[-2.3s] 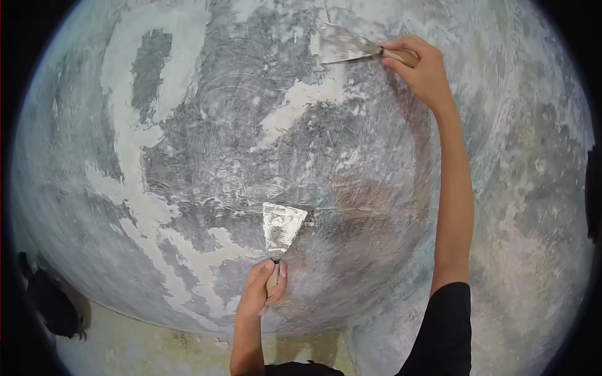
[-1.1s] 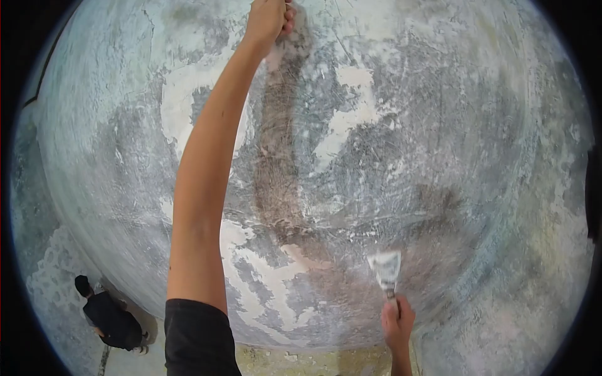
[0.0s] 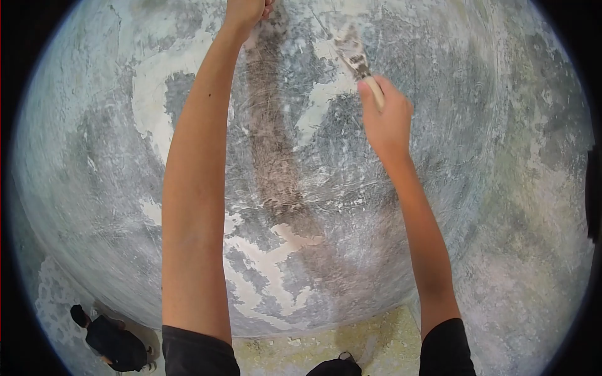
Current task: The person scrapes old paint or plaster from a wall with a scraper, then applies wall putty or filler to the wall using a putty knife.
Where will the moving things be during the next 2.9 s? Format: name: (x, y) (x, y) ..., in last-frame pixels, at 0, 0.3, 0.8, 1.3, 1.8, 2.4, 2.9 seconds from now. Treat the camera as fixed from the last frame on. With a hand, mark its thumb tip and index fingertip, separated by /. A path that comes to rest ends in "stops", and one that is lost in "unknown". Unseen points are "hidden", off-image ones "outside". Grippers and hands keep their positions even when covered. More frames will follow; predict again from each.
wooden-handled putty knife: (358, 64) (343, 94) (320, 66) (327, 91) (323, 80) (370, 62) (368, 55)
right hand: (364, 83)/(367, 86) (361, 109)/(349, 118) (332, 74)/(323, 88) (335, 103)/(325, 115) (332, 90)/(320, 102) (381, 80)/(375, 81) (391, 59)/(390, 49)

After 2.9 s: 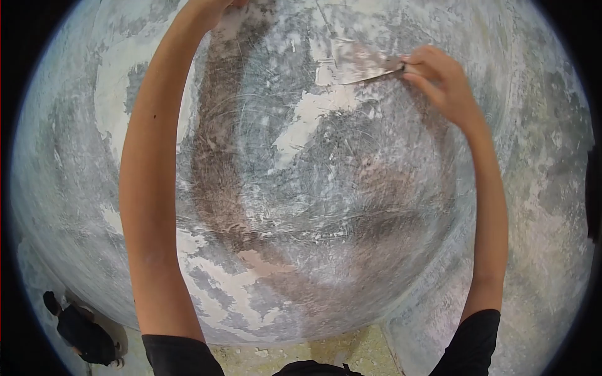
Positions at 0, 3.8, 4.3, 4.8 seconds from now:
wooden-handled putty knife: (379, 66) hidden (329, 63) (378, 57)

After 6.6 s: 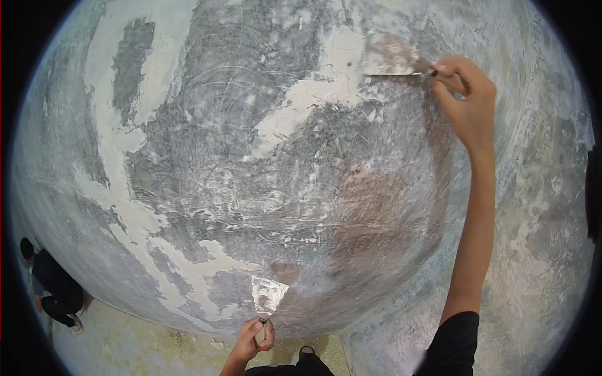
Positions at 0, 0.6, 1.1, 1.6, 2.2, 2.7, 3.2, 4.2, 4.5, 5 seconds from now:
wooden-handled putty knife: (412, 62) (384, 73) (414, 68) (308, 305) (331, 309) (342, 306) (342, 307) (325, 326) (340, 314) (339, 322)
putty knife coated in white filler: (266, 304) (272, 304) (269, 307) (254, 292) (290, 309) (304, 310) (294, 314) (288, 306) (293, 317) (298, 319)
left hand: (257, 321)/(267, 332) (263, 321)/(272, 332) (259, 325)/(268, 335) (249, 313)/(261, 325) (289, 324)/(289, 333) (299, 326)/(300, 336) (286, 327)/(290, 341) (281, 320)/(287, 335) (283, 329)/(287, 343) (287, 331)/(290, 344)
right hand: (435, 77)/(436, 67) (420, 91)/(419, 84) (441, 90)/(441, 82) (332, 316)/(329, 310) (342, 323)/(340, 319) (354, 319)/(351, 316) (353, 320)/(351, 317) (342, 332)/(343, 327) (352, 326)/(351, 321) (349, 334)/(353, 328)

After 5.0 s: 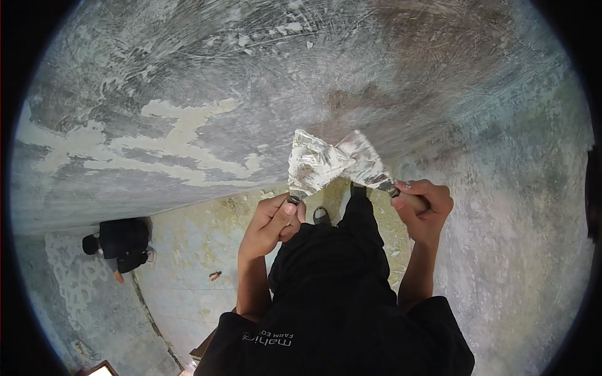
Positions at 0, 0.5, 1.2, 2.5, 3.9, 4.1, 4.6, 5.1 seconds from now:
wooden-handled putty knife: (376, 176) (379, 165) (409, 142) hidden hidden hidden hidden hidden
putty knife coated in white filler: (308, 176) (284, 169) (312, 161) (269, 158) (257, 156) (245, 160) (226, 171) (57, 176)
left hand: (289, 201)/(300, 220) (280, 197)/(293, 209) (300, 199)/(311, 202) (263, 193)/(284, 200) (252, 189)/(272, 196) (242, 193)/(263, 199) (224, 203)/(249, 206) (78, 233)/(116, 215)
right hand: (393, 200)/(399, 189) (400, 191)/(400, 182) (436, 160)/(427, 161) unknown

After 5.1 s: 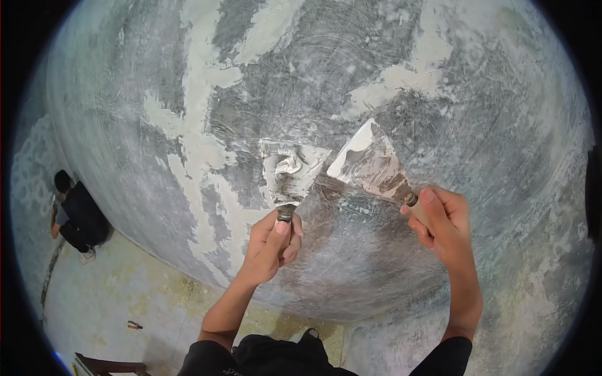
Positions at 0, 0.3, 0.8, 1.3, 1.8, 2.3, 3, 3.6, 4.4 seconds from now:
wooden-handled putty knife: (388, 178) (412, 174) (403, 201) (428, 172) (422, 194) (435, 178) (471, 52) (503, 56) (487, 33)
putty knife coated in white filler: (289, 188) (311, 199) (333, 185) (323, 175) (357, 178) (353, 177) (360, 204) (351, 206) (350, 205)
left hand: (279, 220)/(298, 234) (290, 228)/(304, 249) (311, 214)/(319, 239) (312, 208)/(322, 228) (337, 204)/(339, 229) (344, 210)/(341, 228) (343, 225)/(339, 243) (334, 224)/(333, 243) (335, 222)/(334, 243)
right hand: (430, 184)/(410, 211) (447, 186)/(433, 212) (435, 210)/(432, 219) (460, 181)/(441, 203) (444, 209)/(442, 220) (463, 188)/(448, 212) (495, 72)/(498, 64) (518, 68)/(519, 62) (503, 43)/(501, 40)

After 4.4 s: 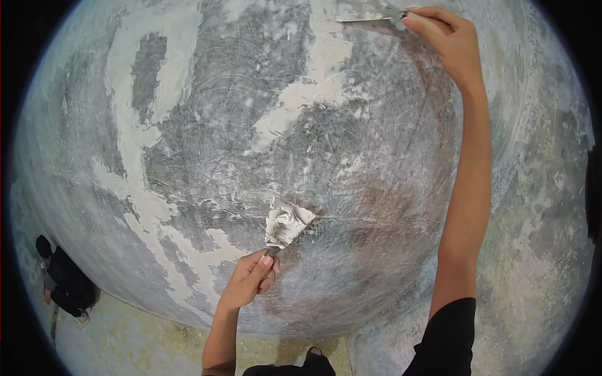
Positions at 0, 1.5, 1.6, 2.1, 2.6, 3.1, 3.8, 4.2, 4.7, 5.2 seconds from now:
wooden-handled putty knife: (386, 13) (357, 46) (407, 59) (491, 105) (399, 26) (347, 51) (358, 81) (337, 81) (348, 88) (367, 64)
putty knife coated in white filler: (280, 234) (259, 238) (254, 241) (259, 254) (288, 263) (272, 286) (221, 320) (232, 294) (256, 289) (268, 320)
left hand: (267, 254)/(275, 272) (245, 258)/(257, 276) (240, 262)/(252, 278) (245, 272)/(256, 289) (272, 282)/(281, 298) (256, 303)/(262, 319) (207, 329)/(211, 342) (216, 302)/(218, 316) (238, 297)/(238, 311) (256, 334)/(263, 345)
right hand: (406, 17)/(405, 14) (395, 51)/(397, 45) (433, 67)/(433, 62) (500, 111)/(504, 111) (411, 46)/(421, 50) (380, 77)/(380, 76) (375, 100)/(387, 109) (347, 101)/(354, 112) (349, 110)/(351, 119) (363, 114)/(367, 105)

